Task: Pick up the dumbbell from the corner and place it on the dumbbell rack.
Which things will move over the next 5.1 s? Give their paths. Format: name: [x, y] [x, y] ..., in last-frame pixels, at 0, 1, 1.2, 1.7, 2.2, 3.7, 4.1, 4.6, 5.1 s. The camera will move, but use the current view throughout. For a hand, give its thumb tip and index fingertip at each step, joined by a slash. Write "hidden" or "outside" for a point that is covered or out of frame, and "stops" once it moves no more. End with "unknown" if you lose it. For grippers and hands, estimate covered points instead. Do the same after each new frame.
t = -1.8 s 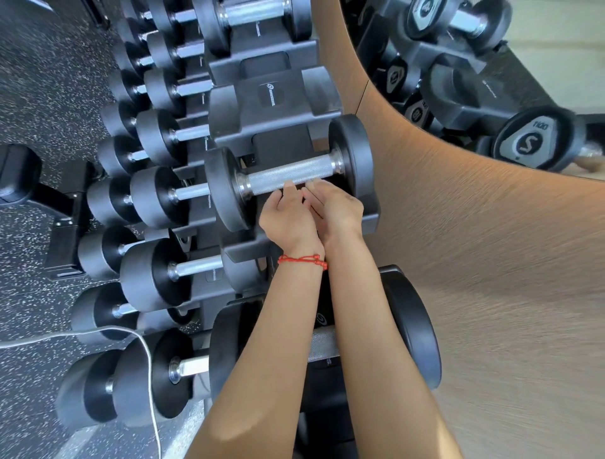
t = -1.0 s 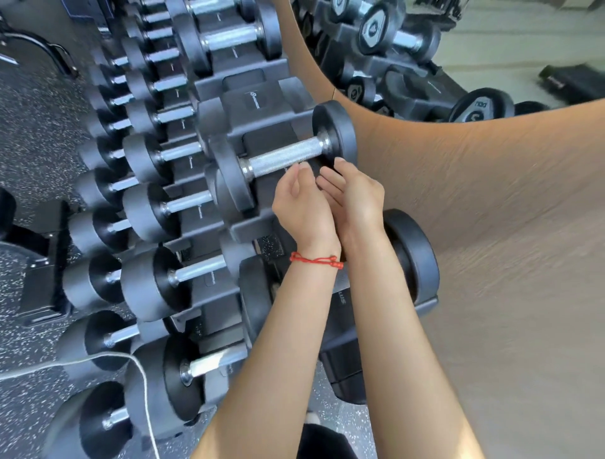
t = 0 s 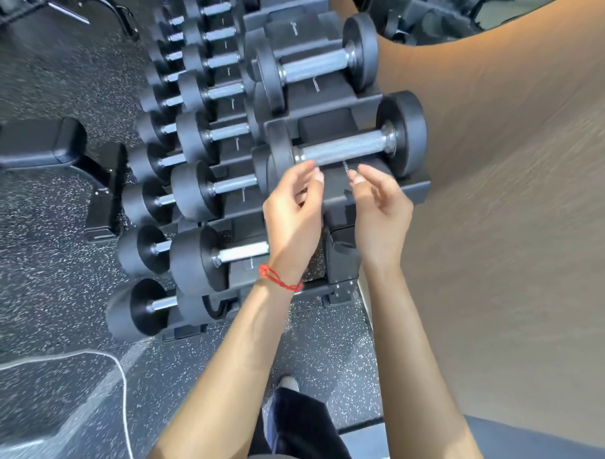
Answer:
left hand: [317, 173]/[318, 163] [47, 283]/[39, 265] [1, 290]/outside outside outside outside outside outside outside
right hand: [356, 177]/[354, 166] [90, 257]/[100, 238] [59, 254]/[65, 234] outside outside outside outside outside outside

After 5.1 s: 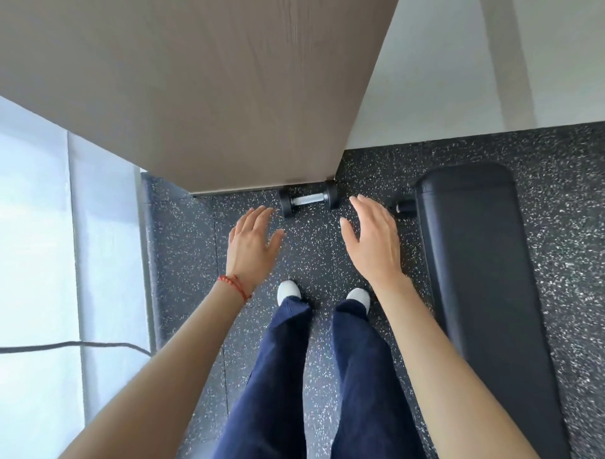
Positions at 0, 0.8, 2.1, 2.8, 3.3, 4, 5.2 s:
thick black dumbbell with chrome handle: [308, 199] [308, 199] [308, 198] [311, 212] [312, 229] [264, 214] outside
left hand: [281, 228]/[268, 207] [306, 213]/[296, 207] [301, 198]/[302, 199] [305, 213]/[305, 212] [303, 230]/[304, 228] [249, 220]/[251, 213] outside
right hand: [344, 218]/[354, 197] [325, 207]/[330, 197] [311, 196]/[310, 197] [315, 210]/[314, 211] [316, 227]/[315, 226] [275, 211]/[271, 206] outside

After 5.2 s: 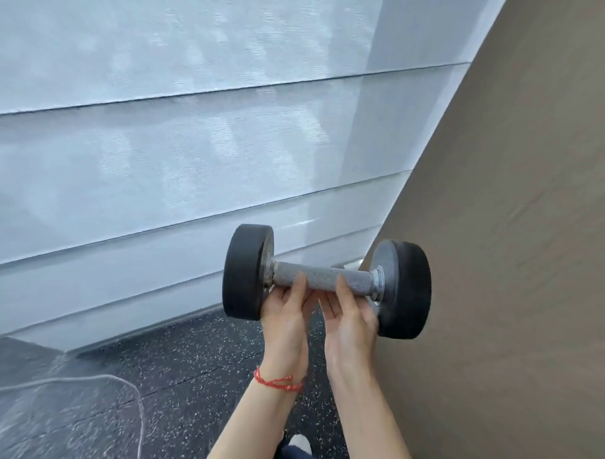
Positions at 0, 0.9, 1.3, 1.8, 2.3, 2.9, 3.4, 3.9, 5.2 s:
thick black dumbbell with chrome handle: [323, 279] [72, 362] outside outside outside outside outside hidden hidden
left hand: [301, 276]/[306, 268] [33, 381]/[46, 364] outside outside outside outside unknown
right hand: [336, 277]/[338, 268] [79, 350]/[96, 337] outside outside outside outside outside unknown

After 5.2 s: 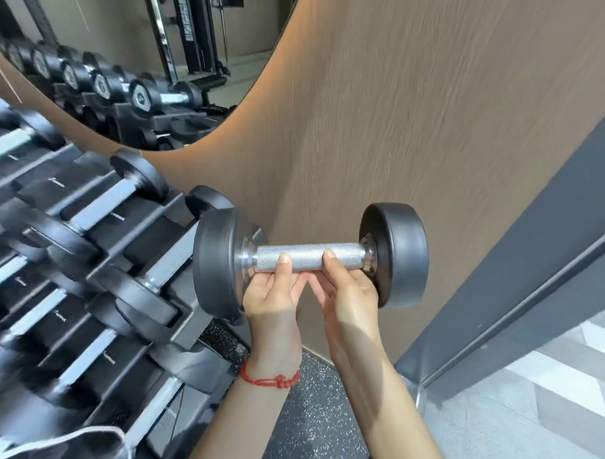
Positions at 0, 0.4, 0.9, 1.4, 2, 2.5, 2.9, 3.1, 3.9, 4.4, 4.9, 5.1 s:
thick black dumbbell with chrome handle: [310, 257] [270, 224] [242, 192] [208, 164] [128, 174] [90, 168] [76, 152] [68, 144] [40, 142] [43, 151] [41, 160] [46, 166]
left hand: [284, 254]/[293, 246] [244, 222]/[252, 217] [217, 190]/[225, 184] [182, 165]/[194, 160] [100, 180]/[112, 173] [61, 173]/[72, 169] [51, 158]/[63, 156] [44, 151]/[57, 148] [25, 148]/[27, 145] [31, 155]/[33, 153] [30, 165]/[34, 164] [34, 170]/[42, 174]
right hand: [324, 252]/[318, 249] [282, 218]/[277, 217] [253, 185]/[248, 187] [219, 158]/[215, 166] [141, 165]/[140, 172] [98, 160]/[100, 167] [84, 145]/[83, 148] [75, 138]/[74, 139] [46, 136]/[48, 134] [49, 146]/[50, 145] [45, 156]/[47, 153] [49, 161]/[50, 159]

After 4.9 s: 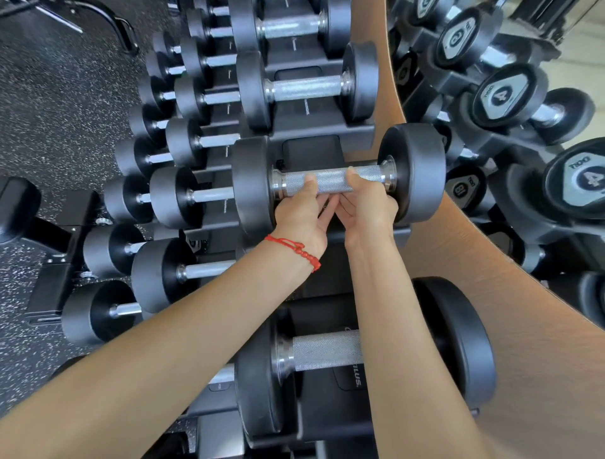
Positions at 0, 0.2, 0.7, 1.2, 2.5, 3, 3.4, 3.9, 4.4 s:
thick black dumbbell with chrome handle: [334, 180] [331, 183] [328, 186] [329, 186] [331, 185] [327, 183] [322, 184] stops
left hand: [317, 176]/[322, 176] [316, 179]/[318, 182] [312, 183]/[314, 186] [311, 182]/[314, 185] [297, 177]/[296, 159] [276, 198]/[249, 171] [268, 199]/[248, 185] [264, 209]/[224, 181] [273, 269]/[236, 238]
right hand: [343, 174]/[348, 176] [340, 178]/[343, 180] [335, 180]/[339, 183] [338, 181]/[339, 185] [384, 176]/[393, 165] [390, 191]/[431, 168] [387, 188]/[427, 164] [380, 197]/[418, 171] [397, 245]/[442, 210]

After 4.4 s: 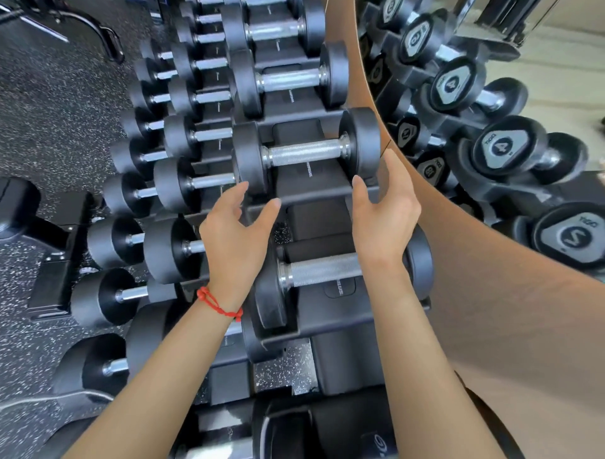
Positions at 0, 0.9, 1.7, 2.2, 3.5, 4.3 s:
small black dumbbell marked 2: [378, 440] [378, 440] [378, 440] [378, 440] outside outside
left hand: [274, 197]/[245, 180] [282, 281]/[271, 254] [282, 317]/[245, 279] [281, 421]/[245, 367] outside outside
right hand: [361, 177]/[390, 151] [401, 254]/[428, 229] [404, 286]/[440, 259] [413, 391]/[453, 361] outside outside

